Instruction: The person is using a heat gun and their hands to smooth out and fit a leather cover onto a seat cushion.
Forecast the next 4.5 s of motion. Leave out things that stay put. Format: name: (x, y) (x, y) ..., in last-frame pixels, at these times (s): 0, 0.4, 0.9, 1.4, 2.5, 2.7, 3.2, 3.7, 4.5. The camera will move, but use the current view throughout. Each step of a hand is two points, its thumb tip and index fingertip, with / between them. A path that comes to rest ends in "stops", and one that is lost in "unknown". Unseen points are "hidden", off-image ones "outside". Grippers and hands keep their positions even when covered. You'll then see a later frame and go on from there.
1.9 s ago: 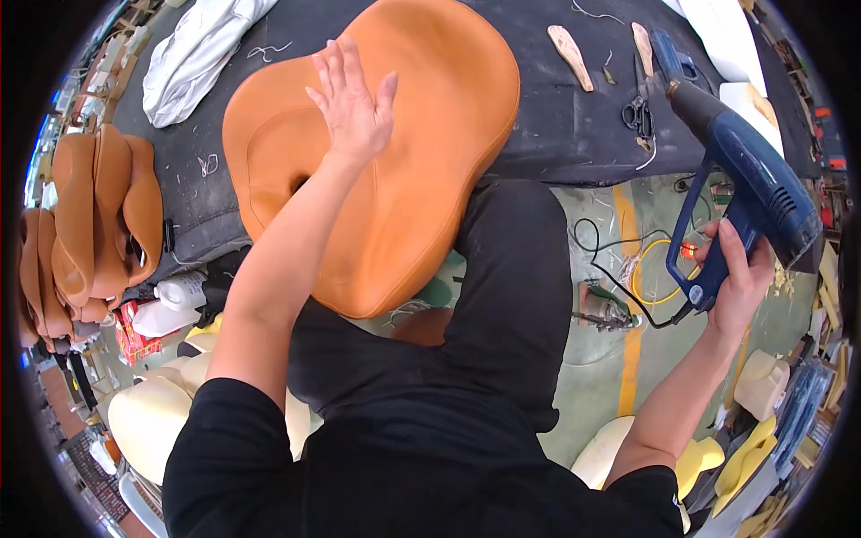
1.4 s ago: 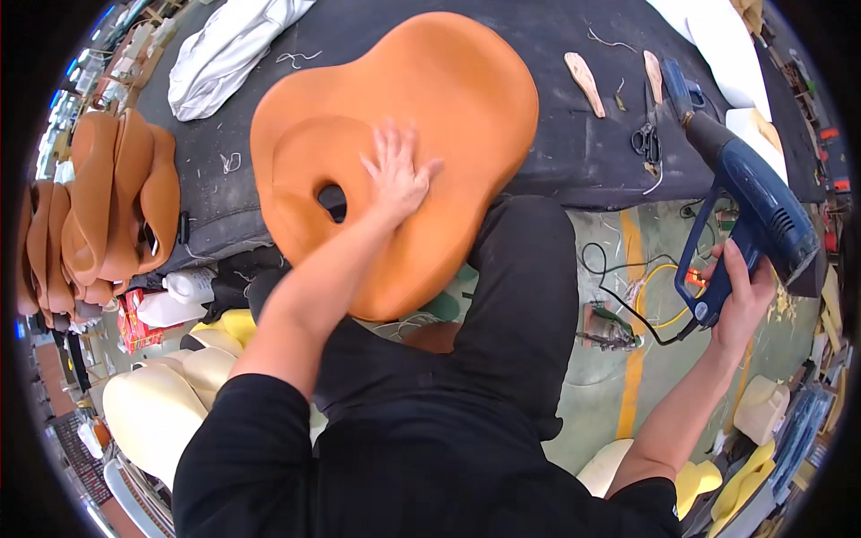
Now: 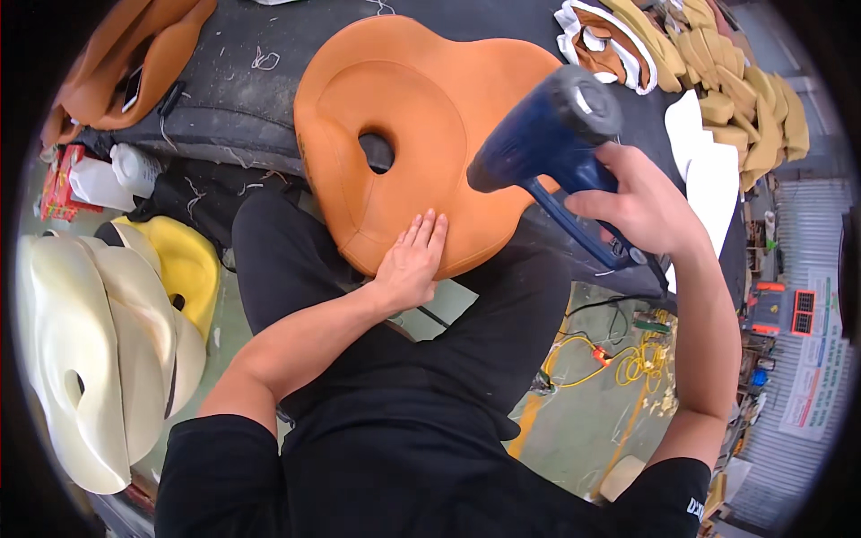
orange leather seat cushion: (424, 141) (419, 131) (417, 133) (432, 134) (462, 126) (461, 126) (469, 127) (491, 129) (452, 93)
large blue heat gun: (552, 141) (489, 124) (488, 129) (658, 179) (582, 243) (580, 246) (621, 228) (662, 274) (650, 319)
left hand: (432, 281)/(439, 217) (441, 281)/(446, 216) (450, 287)/(441, 217) (439, 333)/(471, 308) (447, 259)/(450, 204) (446, 262)/(450, 207) (497, 258)/(487, 193) (478, 264)/(493, 201) (382, 136)/(403, 9)
right hand: (580, 205)/(588, 188) (514, 161)/(523, 139) (519, 170)/(537, 156) (660, 238)/(668, 223) (595, 293)/(609, 269) (592, 292)/(607, 268) (612, 280)/(627, 272) (640, 312)/(650, 302) (630, 356)/(624, 339)

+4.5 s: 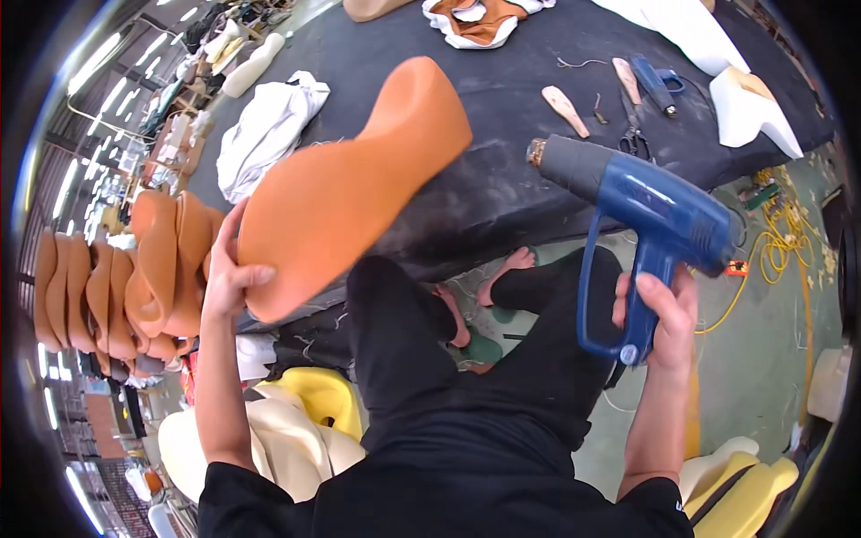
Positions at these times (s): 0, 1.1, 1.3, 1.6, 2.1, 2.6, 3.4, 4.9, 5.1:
orange leather seat cushion: (343, 195) (344, 232) (347, 232) (349, 231) (351, 230) (341, 224) (332, 232) (280, 261) (280, 260)
large blue heat gun: (643, 213) (504, 207) (514, 238) (498, 240) (512, 255) (563, 208) (588, 211) (396, 193) (395, 178)
left hand: (279, 279)/(254, 203) (424, 346)/(423, 295) (425, 334)/(425, 282) unknown
right hand: (641, 278)/(636, 259) (508, 272)/(502, 241) (516, 297)/(510, 262) (500, 291)/(493, 258) (513, 306)/(505, 268) (551, 268)/(557, 244) (572, 269)/(582, 238) (442, 247)/(433, 214) (432, 228)/(464, 205)

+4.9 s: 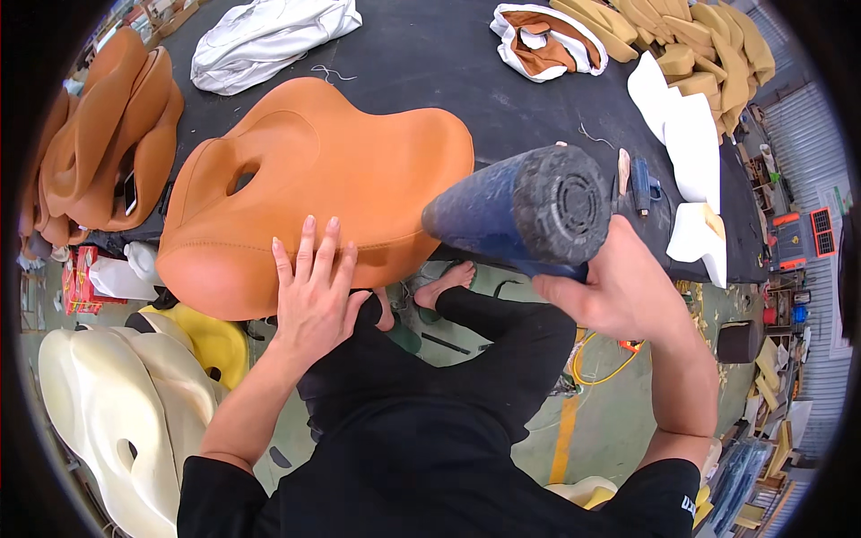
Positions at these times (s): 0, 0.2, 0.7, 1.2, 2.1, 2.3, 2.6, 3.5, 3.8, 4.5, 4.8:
orange leather seat cushion: (312, 195) (313, 194) (316, 193) (357, 178) (401, 161) (394, 164) (399, 163) (378, 154) (380, 156) (367, 156) (353, 161)
large blue heat gun: (525, 213) (538, 203) (597, 152) (600, 228) (575, 219) stops
right hand: (556, 283)/(552, 251) (562, 268)/(584, 260) (599, 206)/(604, 181) (571, 239)/(603, 244) (531, 216)/(566, 223) (593, 164)/(627, 162) (508, 197)/(519, 190) (497, 216)/(496, 205) (689, 159)/(702, 126) (691, 132)/(689, 99) (429, 243)/(424, 260)

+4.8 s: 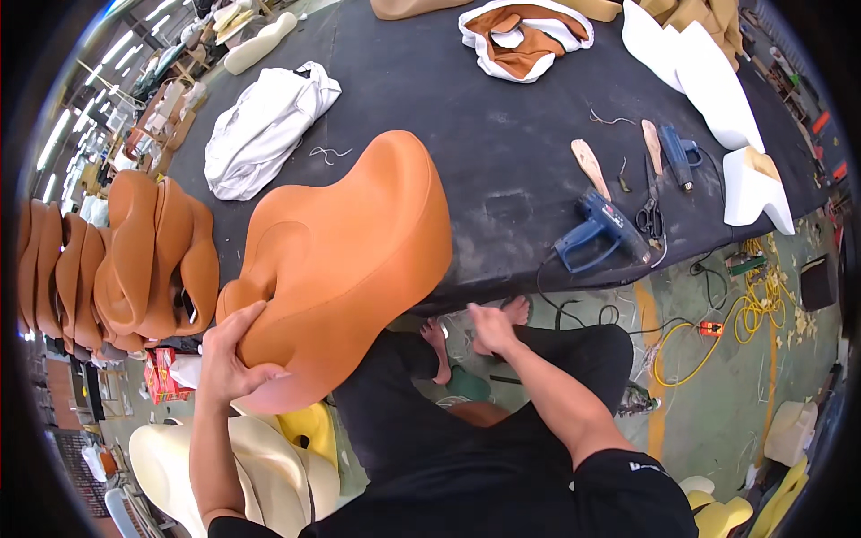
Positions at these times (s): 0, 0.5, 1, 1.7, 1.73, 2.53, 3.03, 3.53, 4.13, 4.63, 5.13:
orange leather seat cushion: (343, 266) (339, 264) (332, 271) (368, 265) (372, 263) (400, 242) (420, 240) stops
left hand: (294, 380)/(260, 306) (287, 386)/(254, 313) (280, 383)/(244, 312) (416, 381)/(357, 345) (449, 380)/(389, 341) (328, 319)/(351, 318) (379, 335)/(404, 340) (379, 331)/(378, 337) (378, 329)/(378, 341) (374, 329)/(375, 341) (369, 330)/(385, 325)
right hand: (467, 298)/(469, 313) (531, 117)/(514, 93) (452, 295)/(456, 310) (469, 275)/(444, 277) (482, 266)/(466, 267) (501, 291)/(521, 273) (540, 236)/(559, 229) (539, 269)/(563, 256) (534, 277)/(561, 260) (532, 281)/(559, 263) (521, 300)/(552, 276)

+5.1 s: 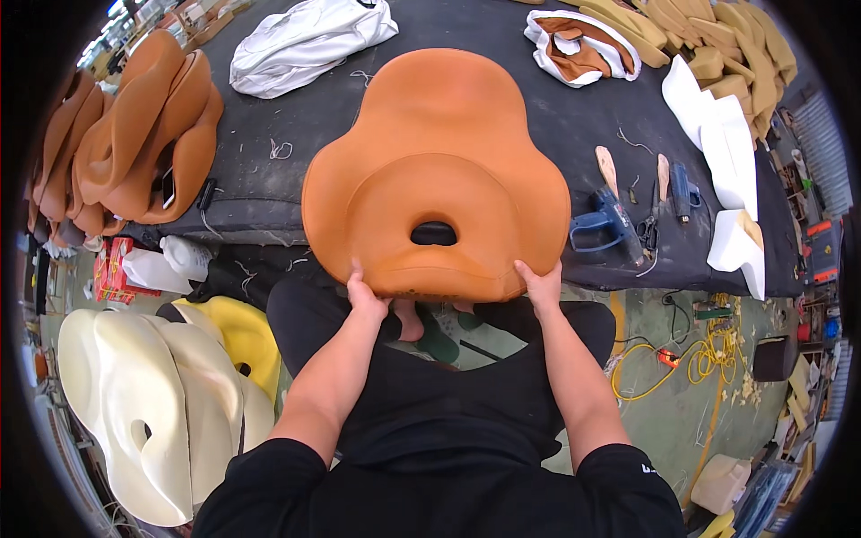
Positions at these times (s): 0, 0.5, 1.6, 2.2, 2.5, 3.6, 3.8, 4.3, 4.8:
orange leather seat cushion: (436, 179) (432, 181) (495, 162) (501, 168) (441, 147) (400, 170) (414, 172) (442, 168) (437, 173)
large blue heat gun: (613, 225) (613, 225) (613, 225) (613, 225) (613, 225) (619, 200) (662, 154) (456, 140) (383, 171)
left hand: (355, 257)/(368, 259) (349, 259)/(366, 259) (498, 288)/(497, 231) (370, 189)/(378, 186) (313, 237)/(314, 218) (322, 208)/(305, 202) (366, 210)/(330, 208) (465, 246)/(407, 243) (425, 247)/(378, 240)
right hand: (515, 263)/(545, 251) (513, 263)/(536, 256) (632, 246)/(608, 220) (608, 227)/(607, 216) (556, 121)/(549, 126) (608, 220)/(620, 223) (647, 185)/(659, 182) (538, 199)/(531, 173) (464, 208)/(467, 200)

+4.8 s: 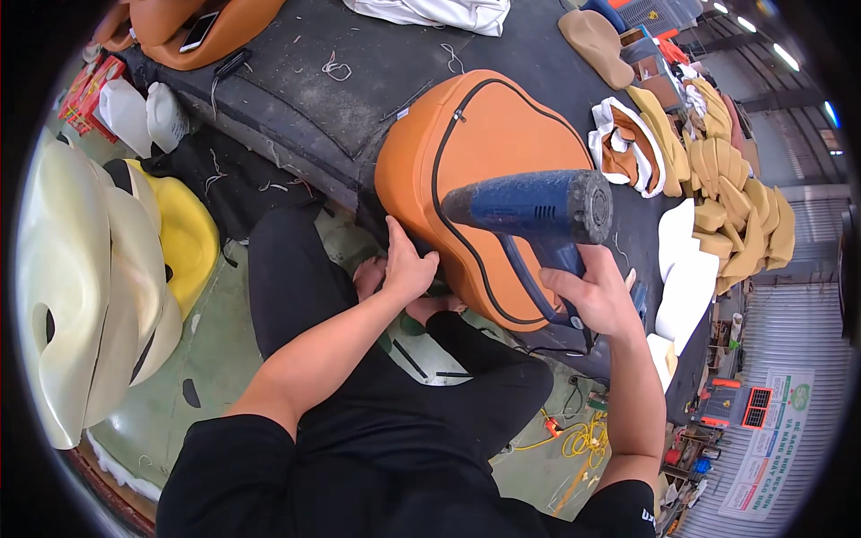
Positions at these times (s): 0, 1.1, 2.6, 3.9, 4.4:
orange leather seat cushion: (484, 195) (487, 194) (491, 194) (491, 186) (508, 180)
large blue heat gun: (535, 215) (546, 232) (628, 402) (680, 189) (585, 258)
left hand: (435, 253)/(389, 219) (446, 261)/(414, 208) (440, 49)/(419, 61) (362, 134)/(382, 138) (390, 193)/(395, 192)
right hand: (546, 272)/(545, 263) (561, 287)/(557, 254) (604, 395)/(610, 391) (649, 198)/(657, 198) (593, 306)/(590, 275)

